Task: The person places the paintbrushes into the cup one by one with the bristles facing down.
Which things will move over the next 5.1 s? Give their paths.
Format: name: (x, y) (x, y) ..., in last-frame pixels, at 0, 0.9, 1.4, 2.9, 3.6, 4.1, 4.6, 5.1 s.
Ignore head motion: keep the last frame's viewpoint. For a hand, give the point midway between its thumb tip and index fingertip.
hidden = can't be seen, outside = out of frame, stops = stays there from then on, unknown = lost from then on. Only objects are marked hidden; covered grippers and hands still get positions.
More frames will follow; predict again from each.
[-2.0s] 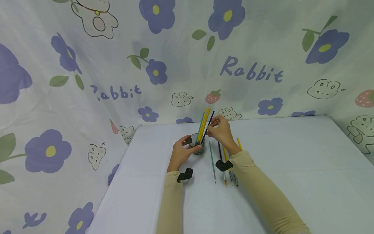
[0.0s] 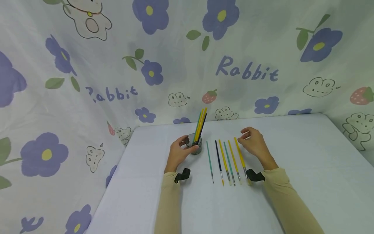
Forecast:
thick yellow paintbrush: (242, 160) (242, 160) (241, 160) (234, 137) (224, 128) (217, 122) (209, 124) (206, 127)
right hand: (235, 136) (233, 150) (234, 154) (232, 132) (224, 121) (216, 116) (209, 117) (204, 121)

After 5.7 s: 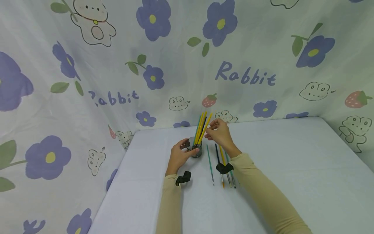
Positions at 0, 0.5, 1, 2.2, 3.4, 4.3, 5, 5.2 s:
slim yellow paintbrush: (234, 163) (234, 163) (234, 163) (235, 164) (235, 159) (231, 146) (224, 131) (221, 128)
right hand: (202, 128) (209, 128) (225, 138) (226, 154) (229, 151) (230, 138) (223, 124) (219, 122)

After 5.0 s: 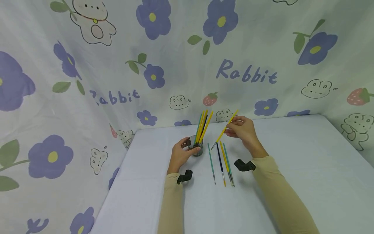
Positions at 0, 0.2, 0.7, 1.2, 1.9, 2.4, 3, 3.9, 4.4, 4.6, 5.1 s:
slim yellow paintbrush: (225, 129) (222, 127) (213, 126) (208, 127) (206, 130) stops
right hand: (224, 123) (220, 120) (213, 118) (207, 120) (204, 125) (205, 125) (219, 133) (220, 153) (221, 155) stops

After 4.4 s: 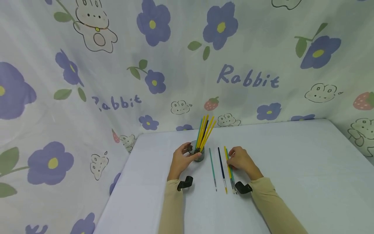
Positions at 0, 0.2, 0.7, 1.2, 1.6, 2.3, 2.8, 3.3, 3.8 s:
teal paintbrush: (231, 170) (232, 170) (233, 170) (237, 172) (238, 171) (236, 158) (235, 149) (234, 144) (227, 135)
right hand: (223, 161) (223, 161) (225, 161) (228, 163) (230, 163) (234, 146) (236, 140) (237, 136) (229, 130)

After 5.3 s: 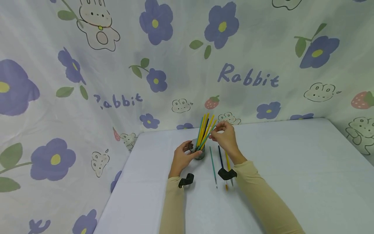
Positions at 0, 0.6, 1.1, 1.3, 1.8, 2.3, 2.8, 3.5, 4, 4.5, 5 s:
yellow flat paintbrush: (229, 166) (229, 166) (229, 166) (229, 166) (229, 166) (229, 166) (229, 166) (233, 165) (232, 155) (227, 143) (224, 134)
right hand: (208, 130) (212, 130) (223, 131) (226, 135) (227, 145) (223, 153) (223, 159) (227, 156) (229, 144) (226, 136) (222, 128)

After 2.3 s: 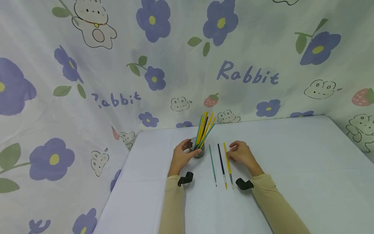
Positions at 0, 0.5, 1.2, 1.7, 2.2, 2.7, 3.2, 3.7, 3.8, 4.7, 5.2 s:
yellow flat paintbrush: (228, 165) (228, 165) (232, 163) (231, 153) (227, 142) (223, 132) (219, 128) (214, 126) (213, 126) (204, 132) (205, 132)
right hand: (223, 151) (222, 157) (226, 155) (228, 143) (225, 134) (222, 127) (217, 122) (213, 119) (212, 119) (202, 121) (203, 121)

